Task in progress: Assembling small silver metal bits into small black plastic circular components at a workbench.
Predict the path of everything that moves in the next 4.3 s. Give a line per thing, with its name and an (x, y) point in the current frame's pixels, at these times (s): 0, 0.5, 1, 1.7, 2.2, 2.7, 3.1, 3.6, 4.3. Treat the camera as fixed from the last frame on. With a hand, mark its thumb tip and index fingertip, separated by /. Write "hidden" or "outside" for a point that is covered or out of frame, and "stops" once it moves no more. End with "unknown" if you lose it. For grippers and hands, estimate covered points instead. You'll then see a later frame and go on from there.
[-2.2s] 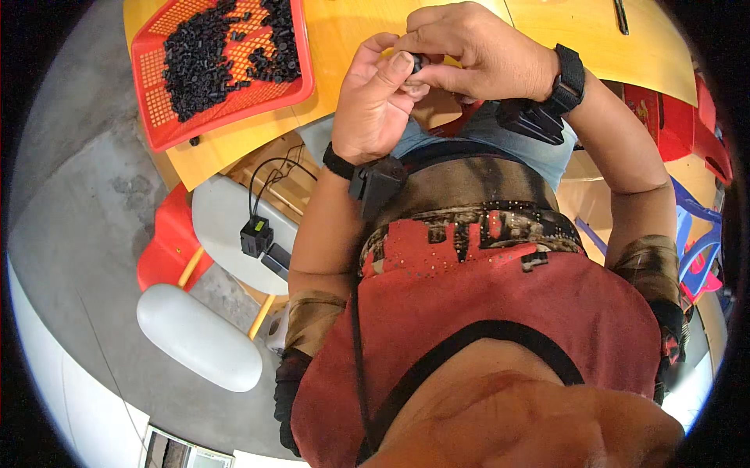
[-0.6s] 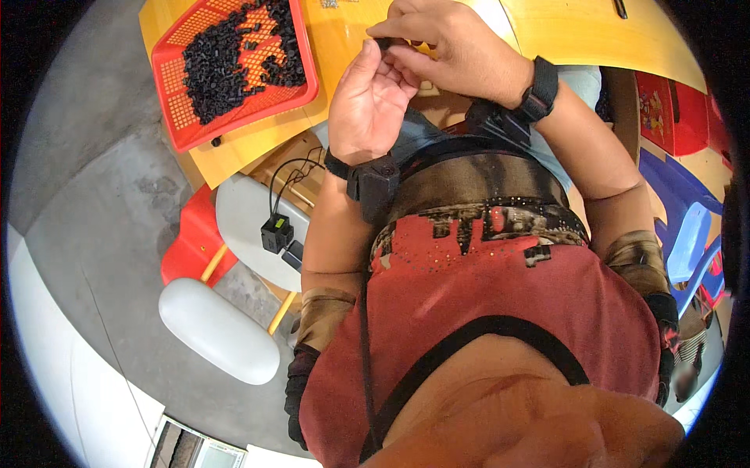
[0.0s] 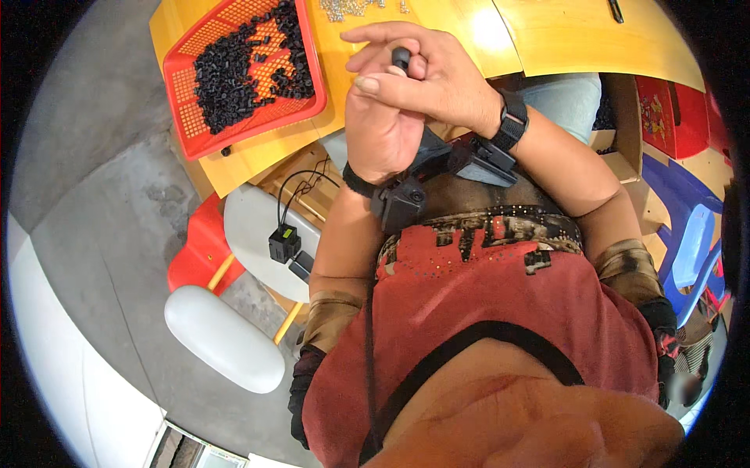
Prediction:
black plastic round component assembly: (401, 57) (401, 56) (411, 56) (431, 37) outside hidden hidden hidden hidden
left hand: (383, 75)/(399, 53) (374, 63)/(401, 46) (384, 61)/(410, 52) (403, 37)/(427, 37) (361, 96)/(389, 72) (207, 143)/(215, 122) (197, 119)/(201, 111) (290, 104)/(286, 91) (274, 80)/(267, 62)
right hand: (363, 86)/(348, 44) (382, 83)/(372, 48) (412, 64)/(402, 45) (428, 46)/(415, 25) outside outside outside (475, 36)/(464, 24) (463, 42)/(455, 32)

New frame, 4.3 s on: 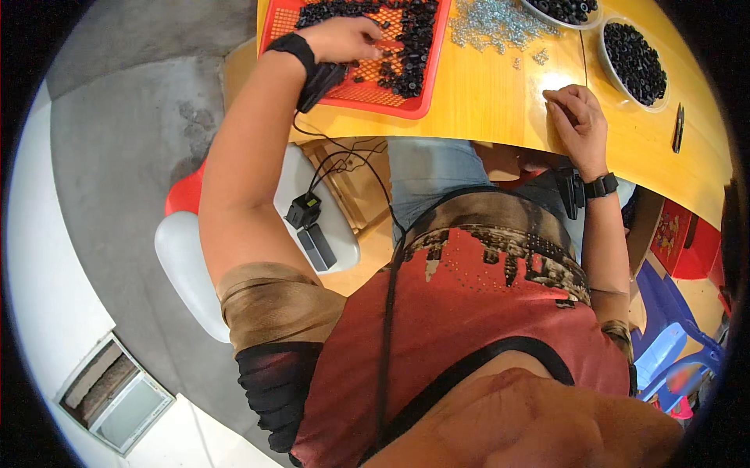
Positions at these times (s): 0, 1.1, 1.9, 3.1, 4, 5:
black plastic circular housing: hidden hidden hidden hidden (505, 121) (517, 111)
left hand: (379, 56)/(377, 37) (386, 41)/(389, 24) (417, 11)/(401, 3) (363, 23)/(353, 23) (491, 114)/(500, 120) (506, 103)/(517, 97)
right hand: (552, 106)/(550, 95) (555, 106)/(551, 97) (553, 107)/(550, 96) (556, 94)/(553, 83) (507, 135)/(503, 113) (560, 95)/(564, 90)

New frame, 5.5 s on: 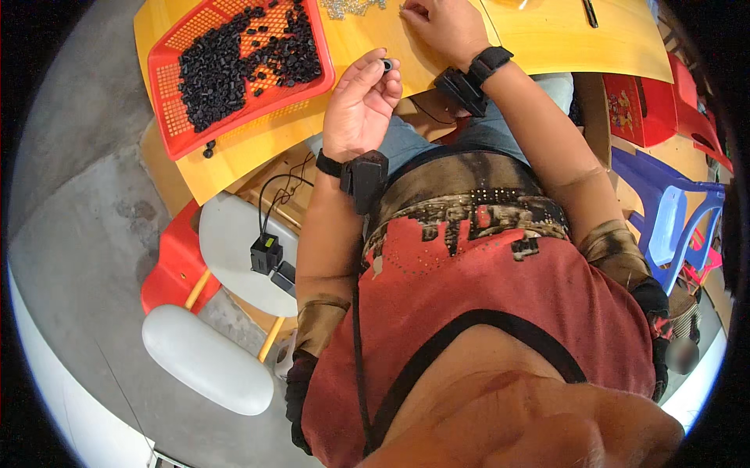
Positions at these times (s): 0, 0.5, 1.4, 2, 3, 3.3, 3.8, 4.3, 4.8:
black plastic circular housing: (386, 64) (387, 131) (385, 358) hidden (396, 75) (392, 70) (388, 72) (383, 71) (379, 71)
left hand: (372, 67)/(378, 53) (356, 189)/(375, 140) (374, 371)/(408, 342) (408, 131)/(422, 121) (384, 76)/(394, 62) (378, 71)/(389, 55) (373, 73)/(385, 57) (367, 75)/(381, 58) (365, 77)/(371, 57)
right hand: (405, 11)/(412, 11) (435, 18)/(435, 11) (437, 15)/(431, 2) (421, 10)/outside (416, 0)/outside outside (415, 5)/(416, 3) (408, 12)/(417, 9) (398, 13)/(407, 7)

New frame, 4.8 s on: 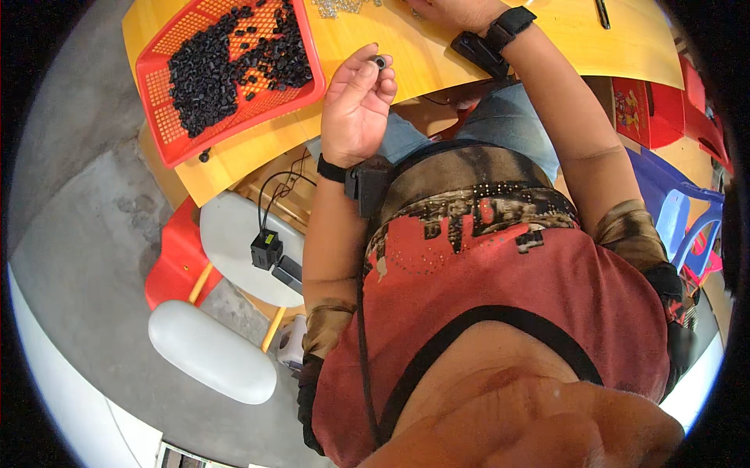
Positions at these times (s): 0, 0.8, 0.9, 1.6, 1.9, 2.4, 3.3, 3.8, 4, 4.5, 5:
black plastic circular housing: (379, 62) (381, 64) (381, 64) (378, 56) (377, 58) (394, 61) (389, 66) (402, 60) (407, 59) (403, 52) (392, 54)
small silver metal bit: hidden hidden hidden hidden hidden (422, 43) (398, 66) hidden hidden hidden hidden
left hand: (364, 69)/(370, 47) (361, 65)/(374, 47) (362, 65)/(375, 48) (362, 62)/(371, 43) (362, 63)/(370, 42) (385, 67)/(384, 48) (378, 71)/(379, 52) (391, 64)/(401, 46) (393, 57)/(403, 44) (385, 51)/(392, 39) (371, 54)/(380, 44)
right hand: (396, 1)/outside outside outside outside outside (439, 54)/(440, 47) (403, 66)/(405, 65) (407, 62)/(407, 53) (408, 61)/(403, 45) outside outside

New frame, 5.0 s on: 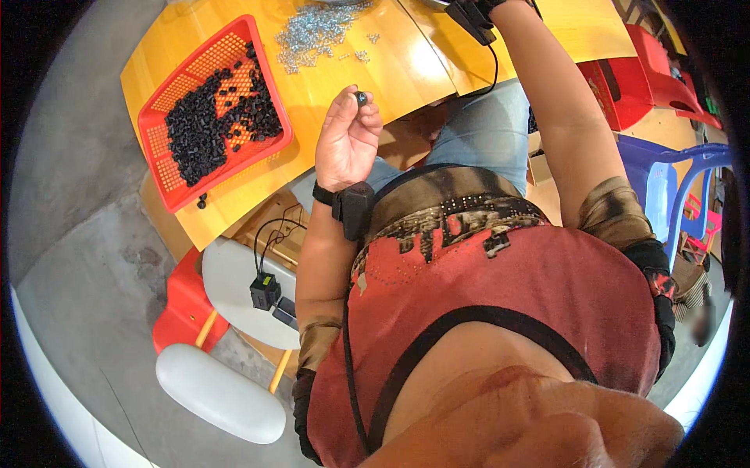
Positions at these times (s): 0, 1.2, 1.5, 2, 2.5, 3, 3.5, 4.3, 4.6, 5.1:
black plastic circular housing: (361, 98) (366, 100) (373, 96) (385, 97) (382, 98) (388, 98) (386, 99) (397, 101) (395, 100) (400, 104)
small black plastic insert: hidden hidden (430, 42) (399, 88) (396, 95) (401, 93) (400, 98) (409, 97) (410, 99) (413, 105)
left hand: (342, 101)/(349, 90) (347, 101)/(355, 89) (356, 101)/(363, 83) (372, 105)/(375, 85) (370, 106)/(373, 86) (370, 105)/(375, 85) (370, 109)/(373, 87) (379, 109)/(381, 91) (372, 107)/(377, 93) (393, 115)/(389, 93)
right hand: outside outside (434, 39)/(428, 32) (413, 90)/(402, 79) (411, 102)/(404, 92) (409, 97)/(404, 87) (408, 102)/(403, 92) (422, 102)/(412, 91) (418, 103)/(413, 94) (417, 112)/(418, 104)

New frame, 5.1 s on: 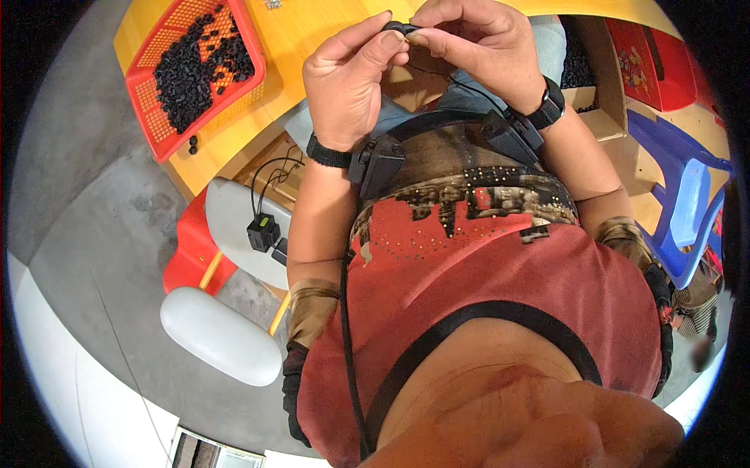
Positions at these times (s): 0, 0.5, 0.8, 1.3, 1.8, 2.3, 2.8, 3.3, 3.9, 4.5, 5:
black plastic circular housing: (395, 28) (394, 32) (399, 36) (387, 38) (396, 54) (393, 64) (384, 68) (390, 73) (376, 45) outside hidden
small black plastic insert: (411, 29) (408, 37) (413, 41) (403, 44) (410, 62) hidden hidden hidden hidden hidden hidden
left hand: (385, 41)/(382, 16) (392, 43)/(385, 18) (398, 48)/(391, 22) (384, 49)/(349, 15) (389, 63)/(342, 22) (383, 67)/(367, 26) (380, 72)/(380, 27) (368, 70)/(377, 35) (349, 47)/(364, 24) (359, 25)/(368, 18) (326, 49)/(337, 38)
right hand: (416, 37)/(417, 28) (415, 43)/(417, 30) (421, 53)/(419, 38) (416, 57)/(411, 38) (421, 89)/(367, 61) (408, 95)/(379, 81) (385, 87)/(362, 70) (398, 96)/(374, 77) (382, 70)/(357, 48) (392, 16)/outside unknown

